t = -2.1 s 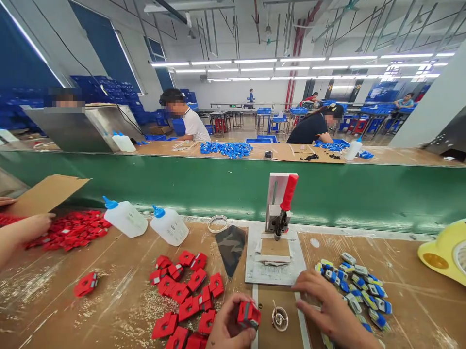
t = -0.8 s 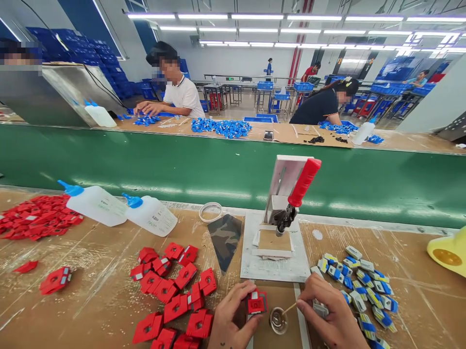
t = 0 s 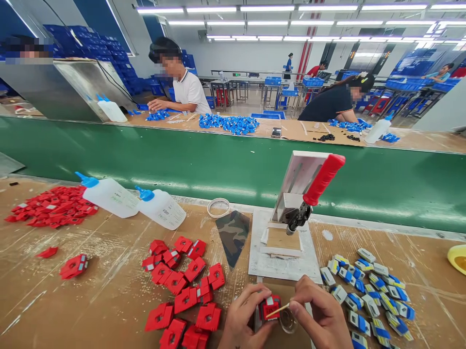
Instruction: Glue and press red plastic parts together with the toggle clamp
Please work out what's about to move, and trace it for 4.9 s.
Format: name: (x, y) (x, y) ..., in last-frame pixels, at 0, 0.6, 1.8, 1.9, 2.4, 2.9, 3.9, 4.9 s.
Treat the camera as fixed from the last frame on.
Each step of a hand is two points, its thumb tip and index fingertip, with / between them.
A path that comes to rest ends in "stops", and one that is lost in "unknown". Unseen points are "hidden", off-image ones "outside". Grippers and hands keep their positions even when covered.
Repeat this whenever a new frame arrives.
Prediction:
thin wooden glue stick: (278, 310) (291, 316) (286, 303) (284, 303) (285, 303) (289, 301) (294, 314) (294, 314)
red plastic toy body: (270, 308) (263, 300) (269, 309) (269, 310) (269, 309) (266, 308) hidden (276, 311)
blue, yellow and grey plastic part: hidden hidden hidden hidden hidden hidden (336, 303) (305, 324)
left hand: (272, 318)/(272, 294) (263, 308)/(265, 286) (273, 323)/(271, 294) (273, 323)/(271, 293) (271, 321)/(270, 293) (271, 319)/(269, 292) unknown
right hand: (292, 299)/(294, 316) (298, 302)/(308, 324) (298, 295)/(301, 314) (298, 295)/(300, 314) (297, 297)/(299, 316) (305, 298)/(304, 313) (337, 306)/(325, 292) (311, 328)/(301, 306)

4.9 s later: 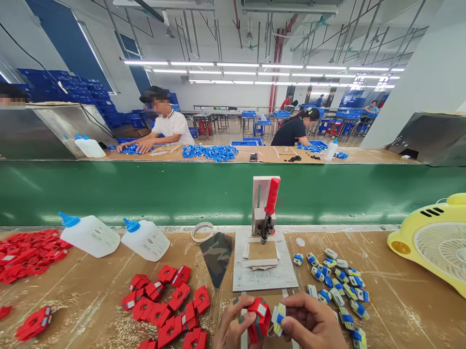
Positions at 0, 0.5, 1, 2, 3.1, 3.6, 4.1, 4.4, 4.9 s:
thin wooden glue stick: (275, 320) (275, 320) (275, 320) (275, 320) (275, 320) (274, 323) (279, 315) (279, 310) (271, 317)
toggle clamp with red handle: (272, 195) (272, 195) (272, 195) (270, 253) (266, 259) stops
red plastic toy body: (258, 320) (256, 324) (270, 314) (262, 247) stops
blue, yellow and grey plastic part: (278, 318) (273, 323) (271, 300) hidden hidden hidden hidden hidden hidden
red plastic toy body: hidden hidden hidden hidden hidden hidden (228, 317) (253, 317) (256, 317)
left hand: (250, 326)/(253, 315) (262, 333)/(263, 311) (255, 330)/(260, 298) (261, 256)/(262, 249) (196, 332)/(207, 328) unknown
right hand: (281, 317)/(276, 306) (271, 304)/(278, 326) (273, 321)/(265, 293) (271, 300)/(264, 303) (279, 319)/(271, 307) (277, 311)/(278, 323) (286, 303)/(289, 318) (293, 297)/(287, 312) (279, 303)/(278, 320)

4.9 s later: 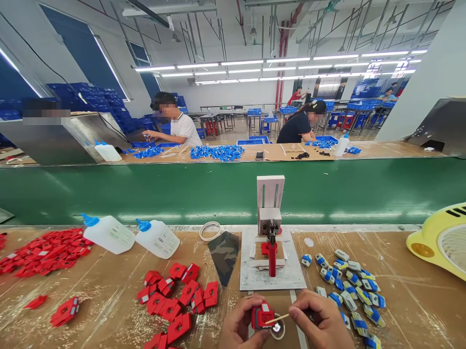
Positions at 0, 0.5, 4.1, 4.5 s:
red plastic toy body: (263, 317) (249, 311) hidden (269, 320)
left hand: (263, 336)/(261, 305) (247, 321)/(248, 296) unknown
right hand: (286, 305)/(286, 321) (282, 314)/(288, 329) (272, 307)/(293, 318) (286, 300)/(290, 323)

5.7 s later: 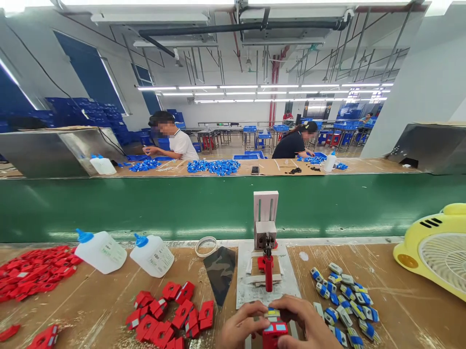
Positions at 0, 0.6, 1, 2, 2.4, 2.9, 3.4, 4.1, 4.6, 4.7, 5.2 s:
thin wooden glue stick: hidden hidden hidden hidden hidden (279, 339) (283, 343) (272, 333) (278, 345) (278, 345) (268, 329)
toggle clamp with red handle: (268, 274) (268, 273) (277, 263) (269, 274) stops
red plastic toy body: (275, 334) (243, 269) (266, 263) stops
red plastic toy body: hidden hidden hidden hidden hidden (233, 311) (246, 323) (263, 335) (247, 331) (249, 333) (262, 342)
left hand: outside/(269, 325) (241, 279)/(243, 270) (263, 271)/(266, 261) (249, 276)/(256, 262) outside/(216, 318) (228, 318)/(232, 303) (251, 340)/(247, 310) outside/(267, 325) (246, 347)/(249, 320) outside/(250, 324) outside/(262, 332)
right hand: (276, 341)/(267, 307) (265, 286)/(267, 275) (271, 250)/(276, 271) (274, 283)/(281, 291) (295, 282)/(290, 282) (282, 343)/(277, 328) (286, 335)/(288, 348) (279, 320)/(281, 337) (282, 334)/outside (283, 333)/outside (274, 317)/(279, 337)

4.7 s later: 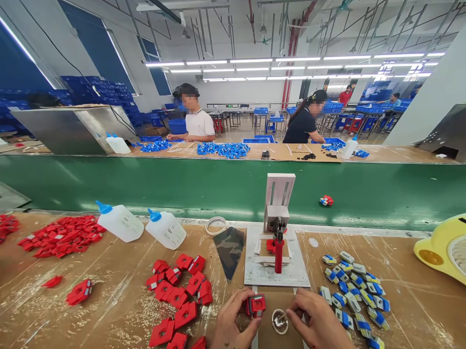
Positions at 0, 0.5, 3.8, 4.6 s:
thin wooden glue stick: (282, 318) (274, 305) hidden (287, 316)
toggle clamp with red handle: (279, 256) (279, 256) (279, 256) (294, 247)
red plastic toy body: (256, 305) (267, 314) (283, 317) (262, 245)
left hand: (252, 318)/(256, 297) (270, 330)/(267, 306) (268, 341)/(277, 311) (257, 255)/(262, 248)
right hand: (288, 309)/(291, 323) (282, 296)/(285, 313) (282, 323)/(274, 295) (291, 242)/(296, 265)

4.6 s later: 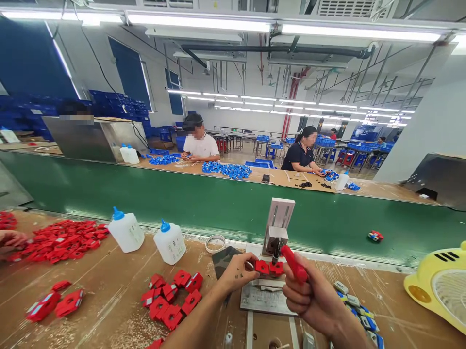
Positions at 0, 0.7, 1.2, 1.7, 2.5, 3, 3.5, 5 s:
thin wooden glue stick: (283, 346) (283, 346) (283, 346) (283, 346) outside (285, 348) (291, 335) (282, 347)
toggle clamp with red handle: (294, 264) (289, 290) (276, 279) stops
red plastic toy body: (262, 267) (272, 267) stops
left hand: (256, 277)/(261, 270) (268, 277)/(273, 267) (256, 283)/(264, 270) (188, 326)/(209, 307) (240, 337)/(245, 320) (243, 335)/(244, 320) (247, 348)/(247, 323) outside/(248, 337)
right hand: (292, 257)/(295, 283) (280, 299)/(283, 309) (279, 297)/(282, 303) (307, 311)/(297, 304) outside (288, 346)/outside (298, 333)/outside (288, 344)/outside

